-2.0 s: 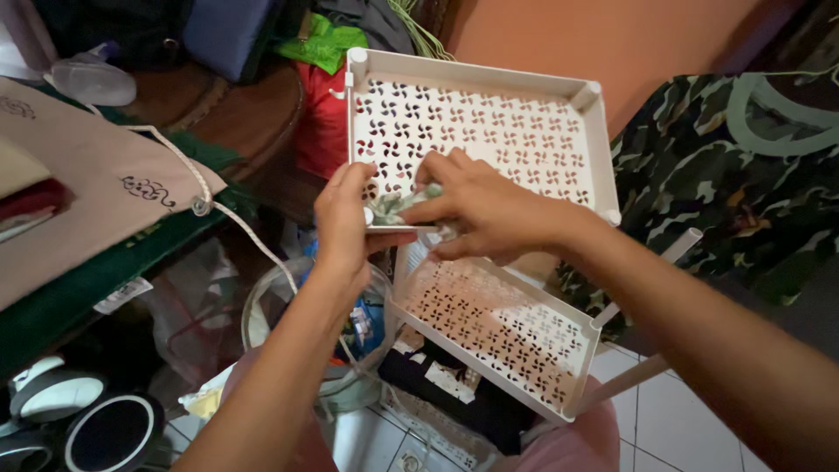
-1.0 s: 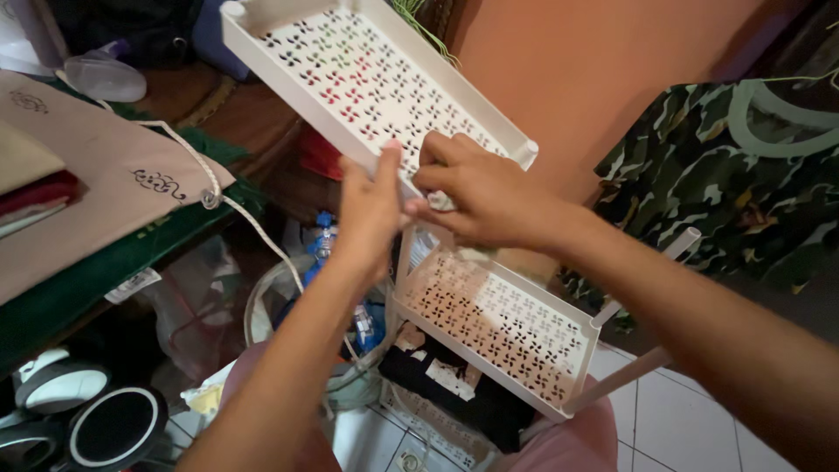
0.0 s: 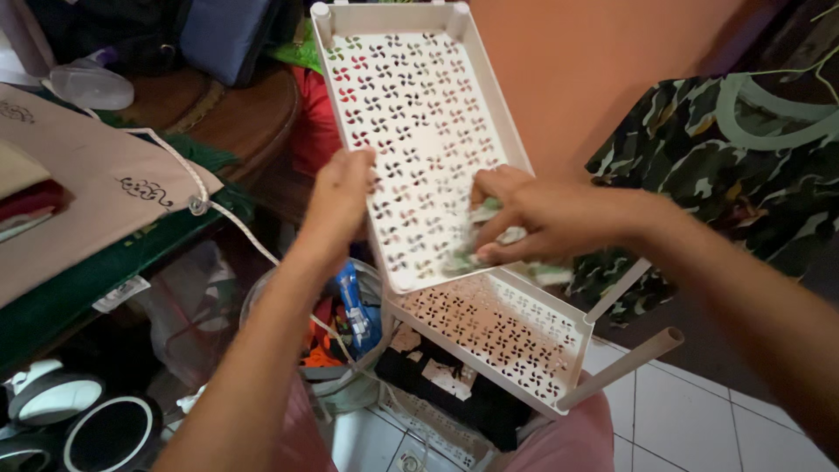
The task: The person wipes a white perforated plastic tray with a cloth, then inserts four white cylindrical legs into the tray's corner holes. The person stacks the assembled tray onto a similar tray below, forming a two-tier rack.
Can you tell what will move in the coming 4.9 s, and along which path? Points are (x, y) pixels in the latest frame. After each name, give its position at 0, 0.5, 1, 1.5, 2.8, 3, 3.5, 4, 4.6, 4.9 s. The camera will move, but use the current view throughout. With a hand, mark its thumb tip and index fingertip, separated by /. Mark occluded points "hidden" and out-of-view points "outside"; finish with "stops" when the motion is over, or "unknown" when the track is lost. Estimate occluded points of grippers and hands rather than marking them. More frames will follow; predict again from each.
white perforated plastic tray: (419, 144) (421, 156) (451, 146) (486, 203) (440, 69) (440, 83) (421, 97) (434, 103) (460, 133) (441, 136)
green striped cloth: (496, 239) (497, 245) (418, 192) (424, 135) hidden hidden (613, 29) (378, 66) (377, 65) (386, 74)
left hand: (368, 156)/(384, 162) (357, 154)/(370, 155) (376, 138)/(392, 131) (407, 170)/(423, 168) (259, 62)/(303, 79) (270, 65)/(322, 85) (263, 96)/(306, 89) (297, 105)/(330, 100) (318, 120)/(351, 116) (308, 124)/(343, 120)
right hand: (483, 267)/(472, 261) (487, 272)/(480, 266) (410, 224)/(394, 183) (442, 157)/(416, 107) (593, 65)/(560, 42) (602, 61)/(554, 63) outside/(672, 5) (373, 125)/(350, 98) (375, 66)/(359, 41) (377, 106)/(361, 70)

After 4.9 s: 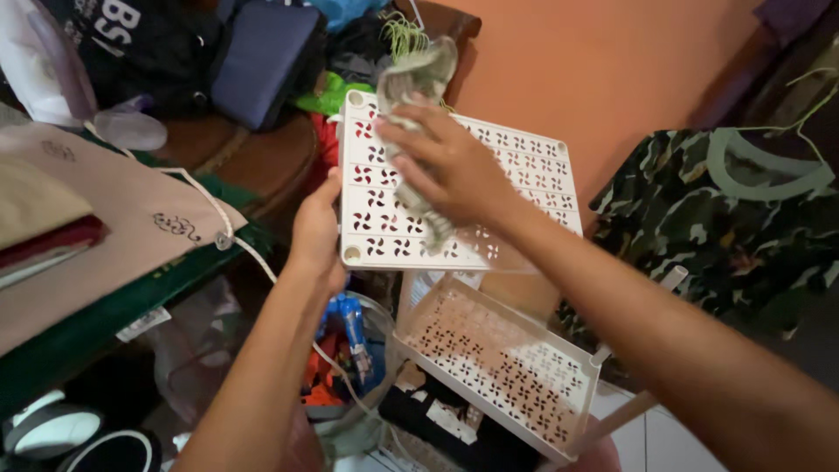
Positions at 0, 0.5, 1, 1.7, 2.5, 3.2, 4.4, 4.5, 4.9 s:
white perforated plastic tray: (459, 184) (441, 171) (422, 168) (472, 201) (462, 168) (479, 116) (481, 128) (470, 147) (440, 136)
green striped cloth: (414, 131) (483, 181) (553, 170) (544, 172) (611, 171) (572, 146) (600, 227) (603, 228) (528, 255)
left hand: (341, 171)/(372, 168) (333, 171)/(361, 159) (311, 167)/(346, 157) (356, 177)/(389, 179) (308, 172)/(346, 158) (397, 174)/(418, 165) (336, 150)/(418, 156) (381, 169)/(418, 168) (363, 175)/(394, 165)
right hand: (405, 158)/(392, 128) (460, 179)/(453, 162) (546, 148)/(537, 131) (530, 105)/(536, 130) (653, 137)/(624, 141) (565, 123)/(531, 119) (612, 176)/(562, 166) (614, 180)/(565, 167) (517, 224)/(488, 209)

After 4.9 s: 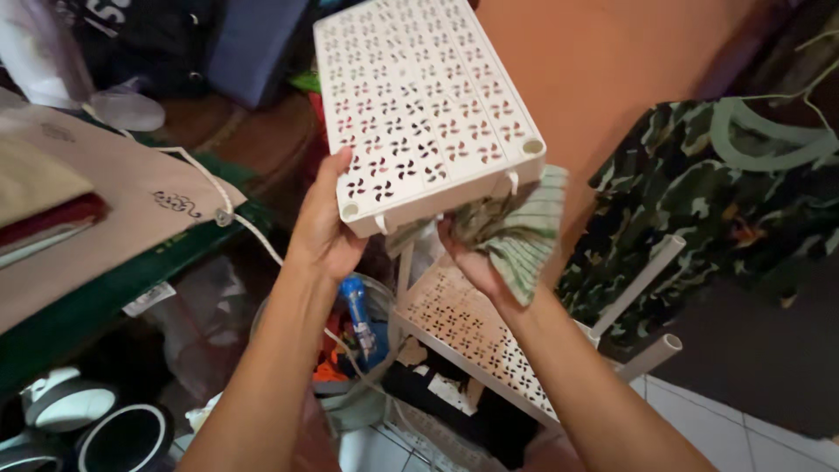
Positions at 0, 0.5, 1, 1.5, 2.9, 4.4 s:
white perforated plastic tray: (422, 111) (186, 24) (234, 114) (242, 136) (234, 138) (234, 138)
green striped cloth: (514, 229) (428, 176) (359, 170) (285, 206) (390, 288) (477, 299)
white cylindrical plastic leg: (404, 273) (404, 273) (404, 273) (404, 273) (405, 236) (409, 251)
left hand: (346, 153)/(378, 143) (211, 78)/(151, 7) (155, 172)/(169, 134) (200, 161)/(175, 133) (407, 322)/(412, 310) (410, 330)/(406, 321)
right hand: (503, 200)/(474, 185) (453, 151)/(436, 144) (354, 124)/(345, 130) (320, 144)/(317, 147) (384, 222)/(397, 246) (382, 271)/(375, 266)

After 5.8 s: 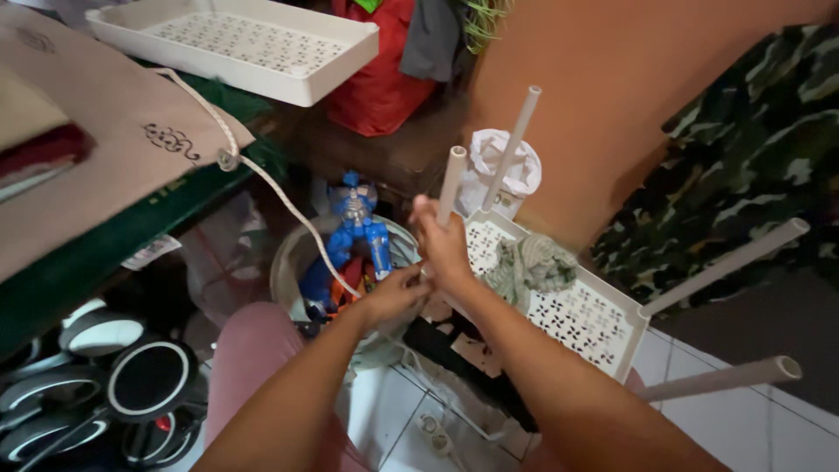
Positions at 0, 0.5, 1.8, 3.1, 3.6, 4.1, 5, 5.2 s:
white cylindrical plastic leg: (446, 203) (443, 211) (455, 211) (456, 207) (451, 122) (364, 61) (266, 70) (240, 73)
left hand: (430, 289)/(433, 278) (431, 287)/(436, 272) (428, 292)/(437, 272) (433, 287)/(434, 271) (429, 282)/(420, 254) (377, 94)/(392, 103) (283, 88)/(245, 63) (289, 71)/(260, 40)
right hand: (423, 202)/(416, 226) (423, 210)/(435, 220) (439, 199)/(428, 233) (435, 196)/(435, 224) (437, 180)/(443, 150) (408, 148)/(391, 93) (289, 45)/(287, 14) (409, 47)/(404, 37)

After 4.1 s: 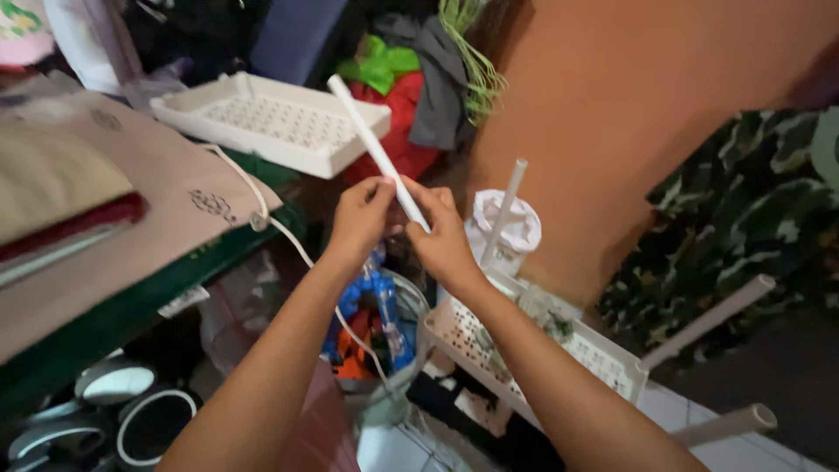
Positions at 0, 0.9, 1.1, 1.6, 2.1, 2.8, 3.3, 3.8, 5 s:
green striped cloth: (540, 319) (540, 319) (540, 319) (515, 327) (533, 299) (539, 192) (584, 210) (604, 249) (434, 277)
white cylindrical plastic leg: (380, 155) (308, 166) (290, 168) hidden hidden (498, 250) (513, 277) (516, 281) (450, 194)
left hand: (390, 179)/(402, 185) (314, 176)/(286, 158) (320, 165)/(300, 143) (309, 131)/(291, 137) (304, 111)/(259, 72) (470, 268)/(470, 273) (475, 291)/(479, 307) (453, 296)/(447, 301) (404, 222)/(408, 229)
right hand: (415, 223)/(401, 180) (321, 143)/(321, 120) (416, 145)/(412, 136) (509, 309)/(529, 305) (552, 283)/(543, 281) (563, 166)/(551, 175) (626, 219)/(603, 210) (630, 248)/(642, 234) (440, 269)/(442, 265)

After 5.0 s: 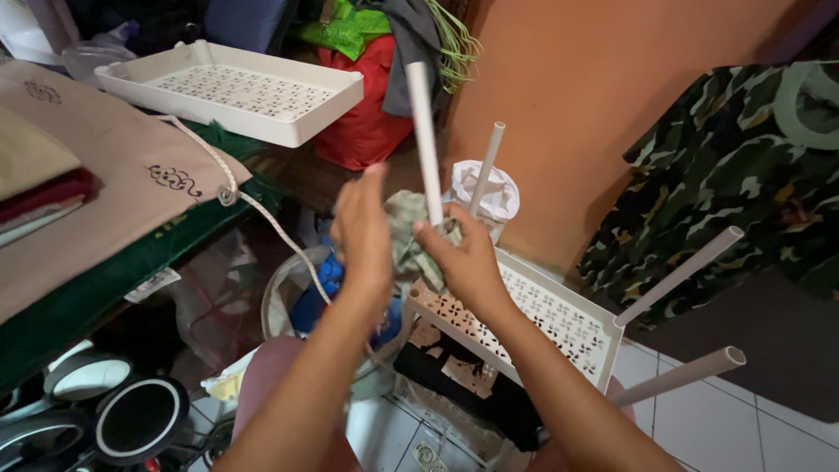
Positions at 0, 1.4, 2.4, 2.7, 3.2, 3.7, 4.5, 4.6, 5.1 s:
green striped cloth: (413, 236) (469, 298) stops
white cylindrical plastic leg: (426, 151) (266, 92) (300, 73) stops
left hand: (378, 180)/(384, 188) (294, 63)/(294, 41) (430, 277)/(445, 235) (430, 277)/(447, 234) (429, 278)/(445, 234) (429, 274)/(446, 235) stops
right hand: (418, 227)/(421, 223) (482, 241)/(511, 211) (463, 188)/(462, 204) (458, 194)/(463, 208) (462, 190)/(461, 208) (467, 185)/(466, 196) (462, 191)/(461, 203) (463, 186)/(461, 193) (465, 185)/(464, 203)

